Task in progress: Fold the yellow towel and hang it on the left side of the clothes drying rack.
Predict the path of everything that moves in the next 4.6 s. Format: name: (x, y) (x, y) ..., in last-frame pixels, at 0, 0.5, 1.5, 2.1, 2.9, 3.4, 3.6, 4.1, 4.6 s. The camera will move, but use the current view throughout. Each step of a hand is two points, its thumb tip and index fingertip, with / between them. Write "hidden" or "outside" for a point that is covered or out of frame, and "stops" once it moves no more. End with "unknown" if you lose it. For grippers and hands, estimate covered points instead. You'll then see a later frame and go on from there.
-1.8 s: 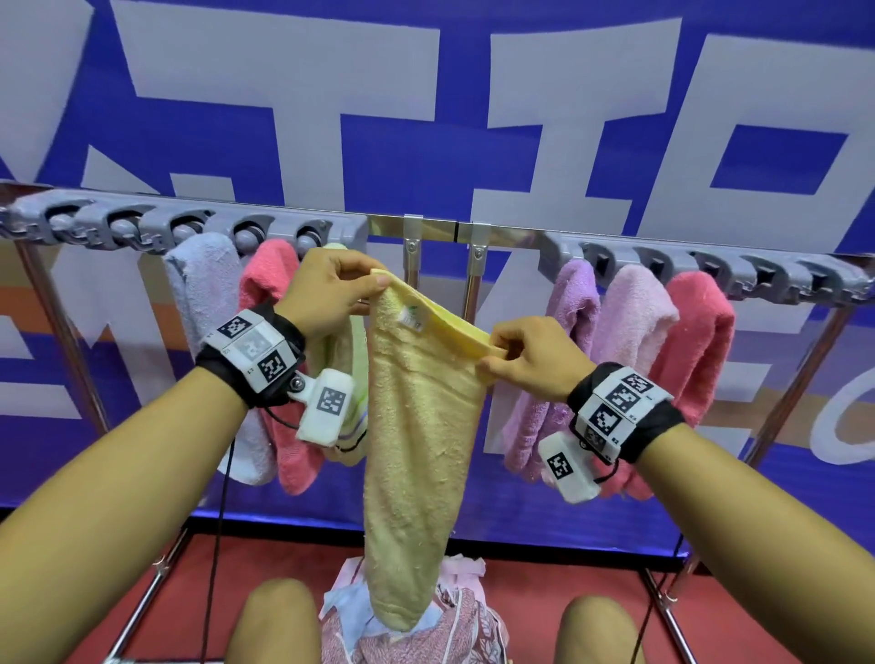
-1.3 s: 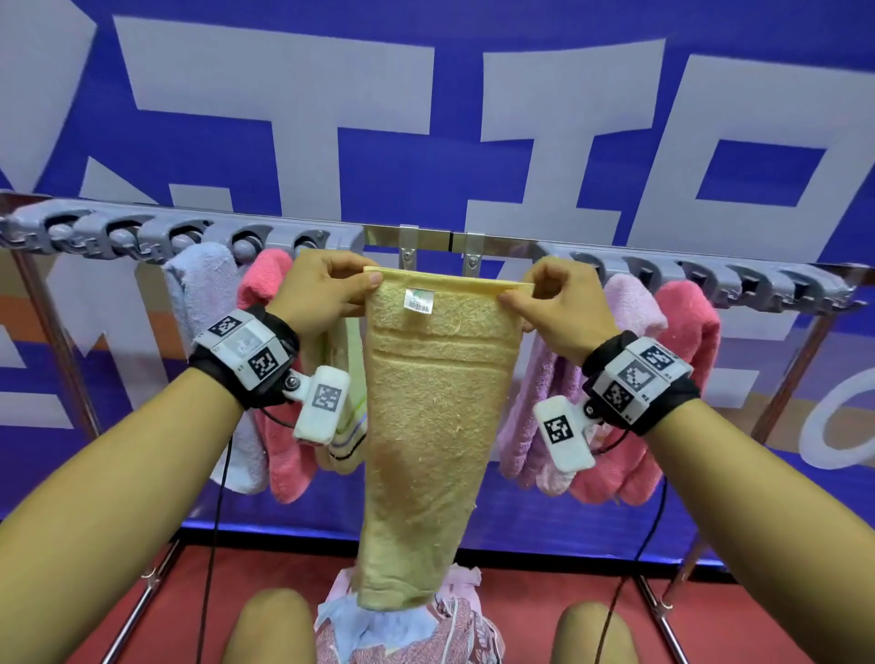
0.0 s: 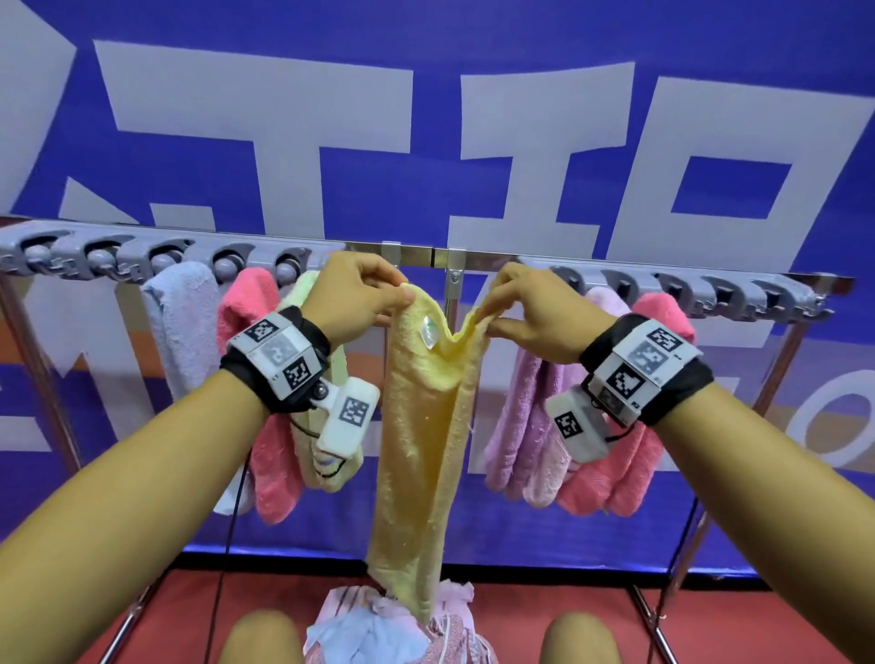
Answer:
yellow towel: (421, 452) (445, 482) (437, 467) (429, 489) (425, 481) (424, 495) (428, 487) (425, 463) (426, 465)
left hand: (410, 293)/(405, 290) (446, 306)/(442, 301) (442, 322)/(447, 312) (443, 330)/(448, 325) (437, 347)/(441, 326) (421, 354)/(423, 334) (421, 351)/(421, 330) (421, 328)/(421, 312) (426, 302)/(423, 290)
right hand: (479, 326)/(474, 325) (459, 309)/(473, 322) (452, 321)/(453, 324) (446, 330)/(449, 333) (458, 387)/(466, 385) (456, 366)/(480, 366) (478, 335)/(479, 352) (459, 332)/(470, 327) (458, 302)/(452, 312)

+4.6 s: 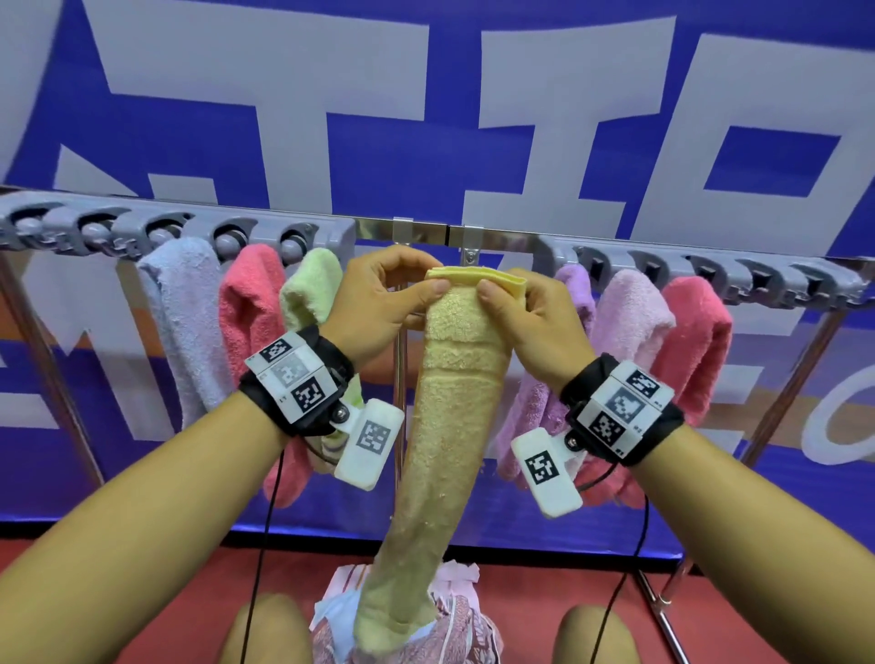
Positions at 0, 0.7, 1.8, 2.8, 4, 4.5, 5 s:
yellow towel: (442, 459) (463, 379) (437, 361) (408, 366) (51, 314) (123, 299) (132, 327)
left hand: (443, 284)/(440, 271) (474, 379)/(446, 389) (437, 350)/(430, 376) (411, 311)/(403, 352) (37, 236)/(37, 217) (102, 238)/(119, 224) (118, 234)/(135, 228)
right hand: (479, 284)/(471, 295) (544, 176)/(541, 181) (481, 300)/(478, 324) (419, 318)/(427, 339) (104, 247)/(72, 238) (153, 237)/(135, 239) (157, 252)/(141, 265)

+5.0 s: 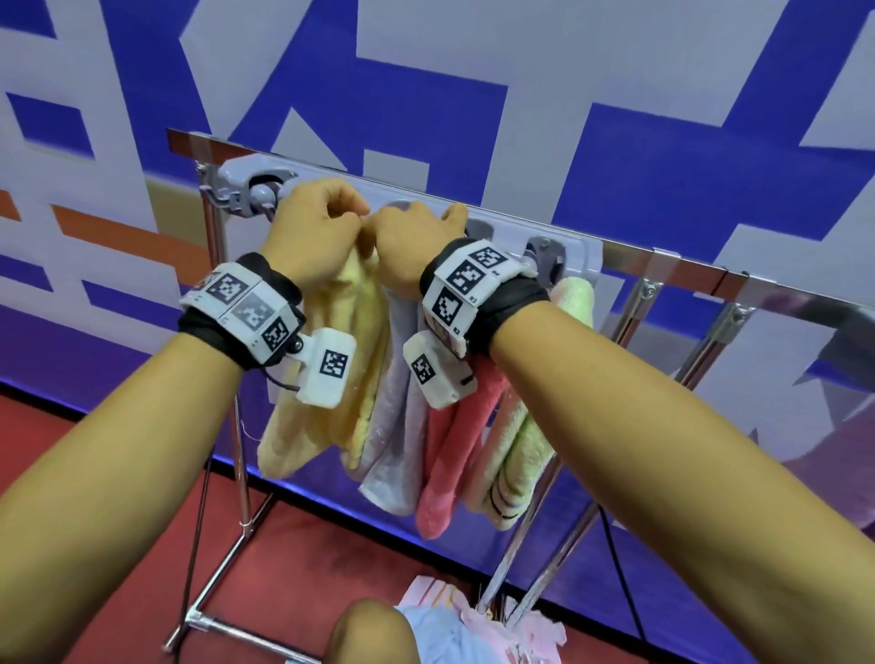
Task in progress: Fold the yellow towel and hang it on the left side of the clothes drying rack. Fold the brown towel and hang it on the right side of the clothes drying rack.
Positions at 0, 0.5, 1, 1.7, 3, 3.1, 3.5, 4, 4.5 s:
yellow towel: (349, 329) (347, 321) (366, 403) stops
left hand: (351, 220)/(368, 216) (372, 209)/(367, 197) (564, 189)/(552, 179) (832, 520)/(795, 470) (514, 599)/(509, 594) (512, 604)/(507, 599) (515, 608)/(507, 603) (507, 653)/(504, 610) outside/(527, 642)
right hand: (387, 248)/(368, 259) (398, 251)/(379, 235) (587, 269)/(577, 240) (763, 501)/(748, 466) outside outside outside outside outside/(581, 631)

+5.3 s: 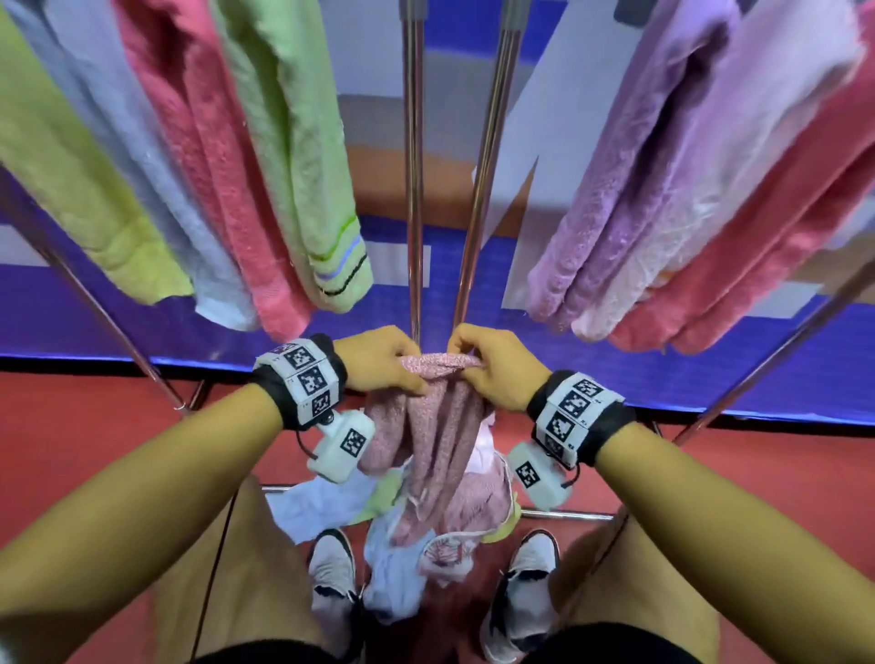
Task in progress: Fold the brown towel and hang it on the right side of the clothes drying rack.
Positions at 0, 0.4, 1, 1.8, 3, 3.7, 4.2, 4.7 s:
pinkish-brown towel: (431, 431) (467, 414) (474, 376) (471, 362) (471, 346) (448, 388) (442, 362) (442, 422)
left hand: (429, 390)/(411, 381) (452, 326)/(467, 308) (462, 291)/(468, 278) (489, 257)/(478, 261) (408, 254)/(400, 252) (447, 255)/(427, 240) (444, 239)/(430, 244) (479, 260)/(489, 257)
right hand: (466, 369)/(458, 364) (457, 358)/(472, 329) (502, 310)/(512, 278) (495, 243)/(493, 240) (589, 252)/(604, 247) (529, 295)/(504, 273) (501, 262)/(515, 279) (473, 270)/(498, 270)

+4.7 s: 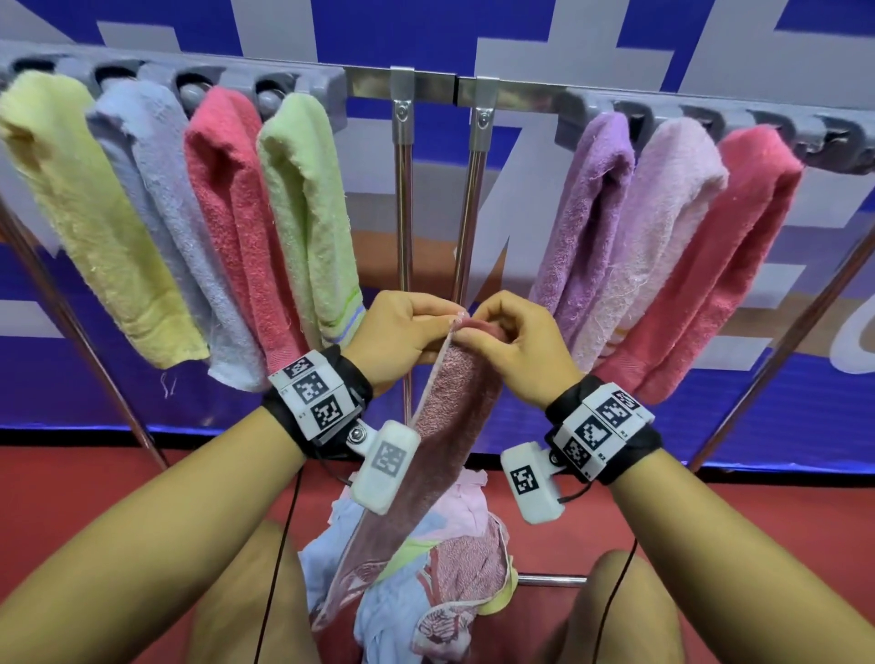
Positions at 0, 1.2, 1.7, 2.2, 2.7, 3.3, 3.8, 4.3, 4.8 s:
pinkish-brown towel: (431, 452) (431, 442) (430, 434) (406, 415) (397, 401) (458, 397) (434, 384) (446, 389) (431, 392)
left hand: (459, 322)/(467, 319) (458, 328)/(468, 327) (467, 338)/(465, 328) (434, 290)/(440, 283) (383, 270)/(395, 270) (381, 213)/(388, 210) (384, 217)/(388, 219) (404, 256)/(404, 260) (419, 269)/(421, 271)
right hand: (454, 330)/(474, 330) (464, 336)/(483, 352) (457, 333)/(476, 352) (480, 378)/(501, 385) (497, 326)/(513, 346) (547, 237)/(562, 225) (548, 266)/(518, 253) (548, 303)/(515, 294) (495, 335)/(505, 330)

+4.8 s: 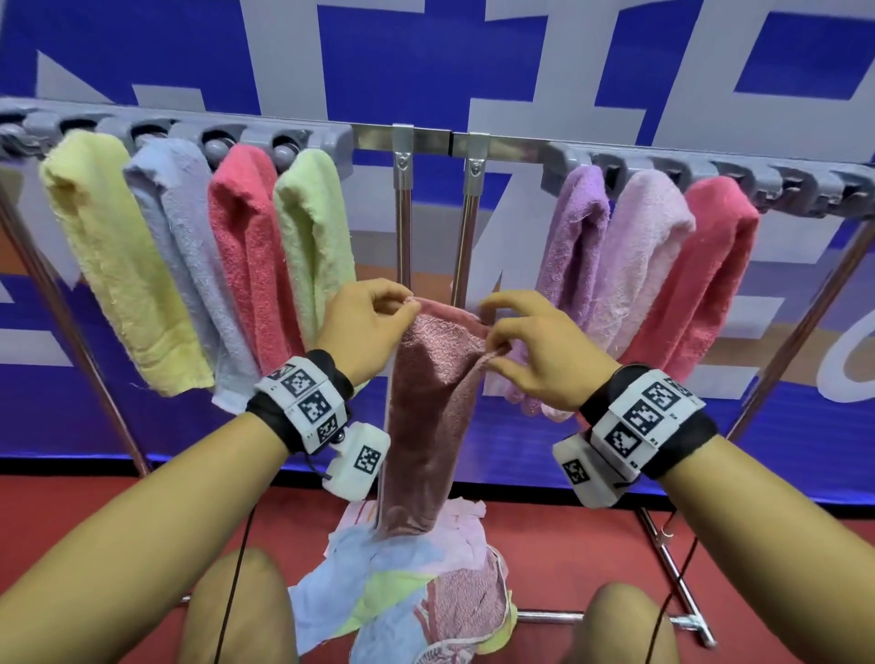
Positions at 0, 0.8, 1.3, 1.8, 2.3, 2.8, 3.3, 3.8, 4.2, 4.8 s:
pinkish-brown towel: (427, 418) (422, 441) (458, 430) (439, 486) (421, 441) (439, 426) (460, 417) (496, 337) (498, 320) (503, 294)
left hand: (416, 302)/(418, 305) (454, 341)/(456, 330) (457, 334)/(468, 324) (475, 359)/(476, 325) (454, 360)/(456, 328) (458, 315)/(459, 293) (487, 259)/(476, 226) (497, 332)/(474, 348) (549, 273)/(542, 295) (489, 291)/(486, 312)
right hand: (487, 363)/(496, 359) (455, 355)/(455, 353) (471, 342)/(473, 341) (471, 344)/(479, 344) (491, 391)/(497, 386) (492, 334)/(514, 321) (494, 278)/(486, 245) (617, 169)/(625, 151) (656, 277)/(642, 239) (594, 242)/(563, 244)

